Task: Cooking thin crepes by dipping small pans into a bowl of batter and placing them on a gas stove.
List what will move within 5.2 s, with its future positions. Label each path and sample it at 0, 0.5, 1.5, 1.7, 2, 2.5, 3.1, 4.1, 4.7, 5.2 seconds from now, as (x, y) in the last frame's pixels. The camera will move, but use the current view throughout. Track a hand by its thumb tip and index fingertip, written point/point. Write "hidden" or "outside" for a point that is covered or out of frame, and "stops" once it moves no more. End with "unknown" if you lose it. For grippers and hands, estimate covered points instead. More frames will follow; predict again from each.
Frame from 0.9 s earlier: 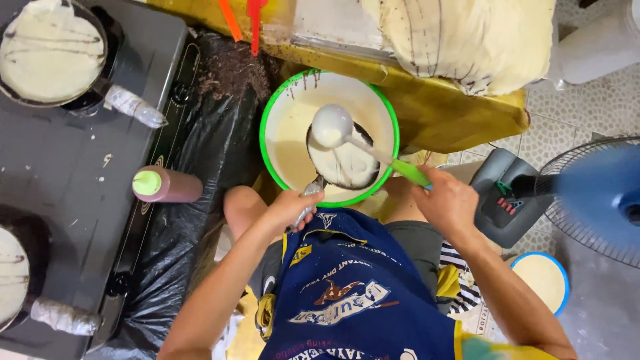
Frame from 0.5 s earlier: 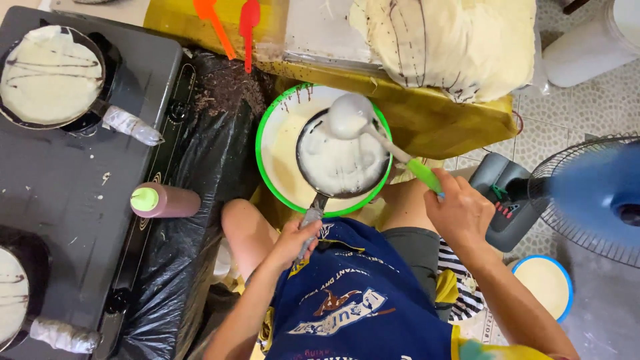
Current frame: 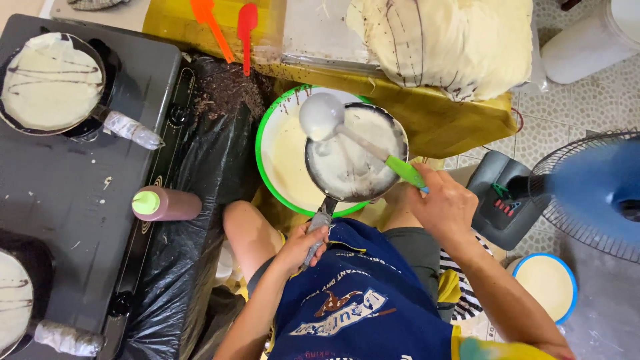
small frying pan with wrapped handle: (356, 152) (316, 155) (291, 164) (264, 129) (65, 66) (45, 89) stops
small frying pan with wrapped handle: (52, 83) (52, 83) (6, 70) outside outside (383, 34) (423, 22) (277, 39) outside (231, 191)
ladle with green handle: (366, 145) (370, 183) (368, 190) (368, 191) (368, 193) (368, 193) (368, 193) (368, 193) (368, 193) hidden
chocolate squeeze bottle with green cap: (167, 204) (167, 204) (167, 204) (167, 204) (167, 204) (167, 204) (167, 204) (167, 204) (159, 205) (324, 202)
thin crepe with chocolate stripes: (52, 82) (52, 82) (22, 72) (17, 69) outside (384, 49) hidden (417, 21) stops
left hand: (327, 224)/(325, 238) (281, 218)/(265, 226) (295, 220)/(293, 231) (266, 201)/(273, 220) (138, 120)/(157, 131) (95, 120)/(131, 123) (142, 152)/(187, 153) (334, 179)/(312, 150) (154, 317)/(161, 318) (265, 264)/(265, 276)
right hand: (415, 182)/(418, 164) (392, 196)/(401, 192) (134, 118)/(148, 138) (96, 108)/(94, 126) (233, 55)/(213, 61) (415, 133)/(411, 137) (480, 94)/(473, 70) (332, 163)/(336, 147) (165, 237)/(156, 178) (298, 226)/(306, 186)

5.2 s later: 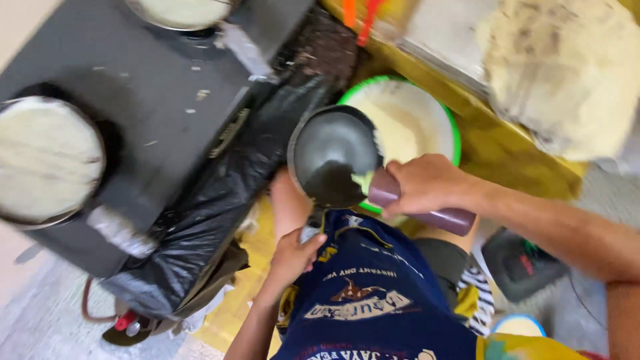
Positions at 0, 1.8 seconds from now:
small frying pan with wrapped handle: (335, 157) (282, 94)
chocolate squeeze bottle with green cap: (418, 202) (235, 136)
left hand: (323, 237)/(315, 248) (300, 197)/(299, 212)
right hand: (382, 215)/(395, 180) (373, 19)/(386, 11)

